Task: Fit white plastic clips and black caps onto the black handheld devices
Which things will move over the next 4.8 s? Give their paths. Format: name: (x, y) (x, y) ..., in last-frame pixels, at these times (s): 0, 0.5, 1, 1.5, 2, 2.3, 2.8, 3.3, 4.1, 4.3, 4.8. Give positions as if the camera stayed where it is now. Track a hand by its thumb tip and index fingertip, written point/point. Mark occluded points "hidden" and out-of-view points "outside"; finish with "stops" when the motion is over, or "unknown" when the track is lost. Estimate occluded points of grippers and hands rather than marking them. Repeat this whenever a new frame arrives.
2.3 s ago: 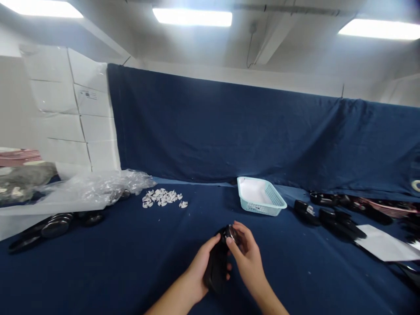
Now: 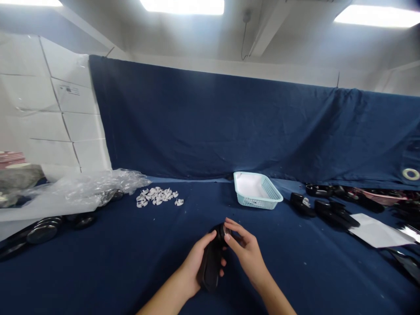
black handheld device with round cap: (213, 259) (211, 255) (210, 255) (213, 249) (214, 250) (211, 253) (207, 256) (208, 254) (208, 254) stops
left hand: (215, 231)/(225, 243) (219, 233)/(218, 229) (219, 234)/(219, 231) (223, 238)/(219, 228) (224, 238)/(219, 228) (221, 233)/(219, 231) (217, 230)/(220, 238) (216, 230)/(219, 239) (217, 231)/(218, 234) (217, 231)/(218, 234) (221, 234)/(218, 231)
right hand: (229, 237)/(225, 226) (230, 240)/(227, 224) (231, 250)/(227, 228) (228, 240)/(226, 225) (232, 234)/(227, 225) (229, 242)/(226, 226) (232, 253)/(221, 238) (228, 248)/(223, 228) (227, 247)/(224, 228) (227, 248)/(224, 229) (227, 240)/(226, 225)

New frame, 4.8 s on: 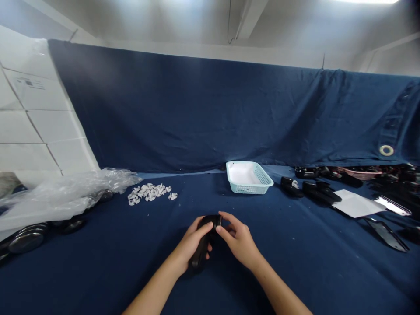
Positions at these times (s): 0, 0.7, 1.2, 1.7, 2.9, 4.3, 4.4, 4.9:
left hand: (213, 223)/(212, 220) (217, 226)/(212, 215) (216, 224)/(211, 215) (214, 223)/(211, 217) (209, 221)/(216, 236) (213, 223)/(213, 218) stops
right hand: (220, 227)/(219, 214) (224, 219)/(220, 216) (222, 223)/(221, 212) (221, 231)/(220, 213) (223, 240)/(217, 218) (220, 238)/(219, 214) (220, 238)/(217, 215) (225, 220)/(220, 224)

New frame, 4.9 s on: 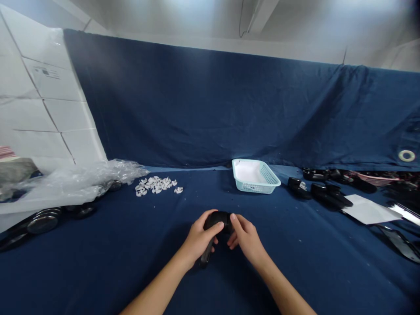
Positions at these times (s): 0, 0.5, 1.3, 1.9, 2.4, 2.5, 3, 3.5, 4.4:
left hand: (223, 223)/(219, 212) (223, 223)/(218, 212) (227, 233)/(224, 210) (223, 221)/(216, 207) (222, 221)/(216, 206) (222, 222)/(216, 206) (220, 219)/(216, 207) (225, 229)/(220, 208) (227, 233)/(223, 210)
right hand: (231, 216)/(226, 220) (229, 218)/(225, 216) (238, 211)/(228, 237) (235, 213)/(228, 214) (228, 223)/(225, 215) (226, 225)/(225, 216) (230, 219)/(228, 212) (233, 213)/(229, 229) (236, 212)/(228, 233)

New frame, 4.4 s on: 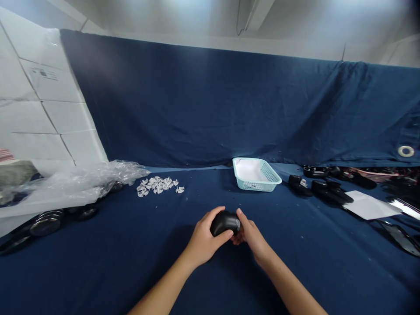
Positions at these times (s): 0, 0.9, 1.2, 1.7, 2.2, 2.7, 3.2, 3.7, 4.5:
black handheld device with round cap: (220, 227) (215, 232) (216, 231) (217, 232) (220, 244) (223, 238) (230, 229) (225, 231) (227, 227)
left hand: (230, 231)/(225, 209) (225, 219)/(222, 212) (227, 220)/(222, 211) (226, 218)/(224, 212) (221, 217)/(237, 233) (222, 216)/(240, 229) (226, 217)/(242, 230) (222, 216)/(241, 232) (220, 215)/(237, 224)
right hand: (239, 210)/(231, 232) (228, 223)/(229, 212) (229, 220)/(230, 214) (229, 219)/(230, 214) (226, 227)/(228, 209) (229, 219)/(228, 211) (233, 210)/(233, 207) (227, 209)/(228, 207) (236, 206)/(233, 202)

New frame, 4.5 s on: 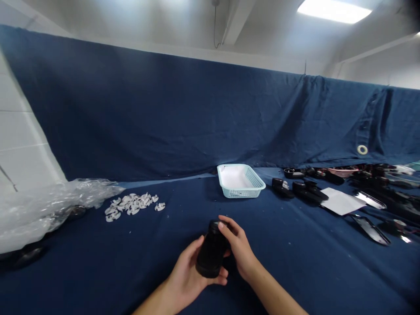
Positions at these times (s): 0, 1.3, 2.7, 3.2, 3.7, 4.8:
left hand: (204, 236)/(224, 245) (207, 238)/(222, 245) (206, 238)/(220, 237) (206, 237)/(223, 244) stops
right hand: (222, 224)/(219, 217) (220, 226)/(217, 221) (216, 231)/(217, 222) (216, 231)/(215, 221) (216, 228)/(214, 221) (218, 227)/(213, 224)

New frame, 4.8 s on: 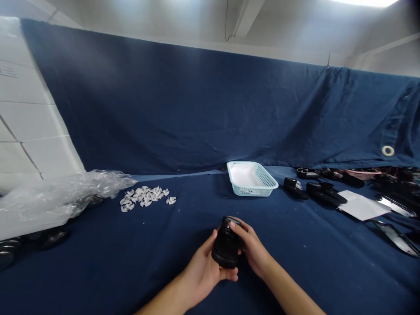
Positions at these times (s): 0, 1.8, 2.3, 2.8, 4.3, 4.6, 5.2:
black handheld device with round cap: (227, 243) (218, 252) (218, 251) (219, 254) (224, 256) (225, 259) (226, 265)
left hand: (217, 231)/(235, 239) (213, 233)/(231, 243) (213, 232)/(232, 244) (212, 232)/(231, 242) (227, 253)/(234, 237) (228, 260)/(235, 239) (230, 268)/(239, 245)

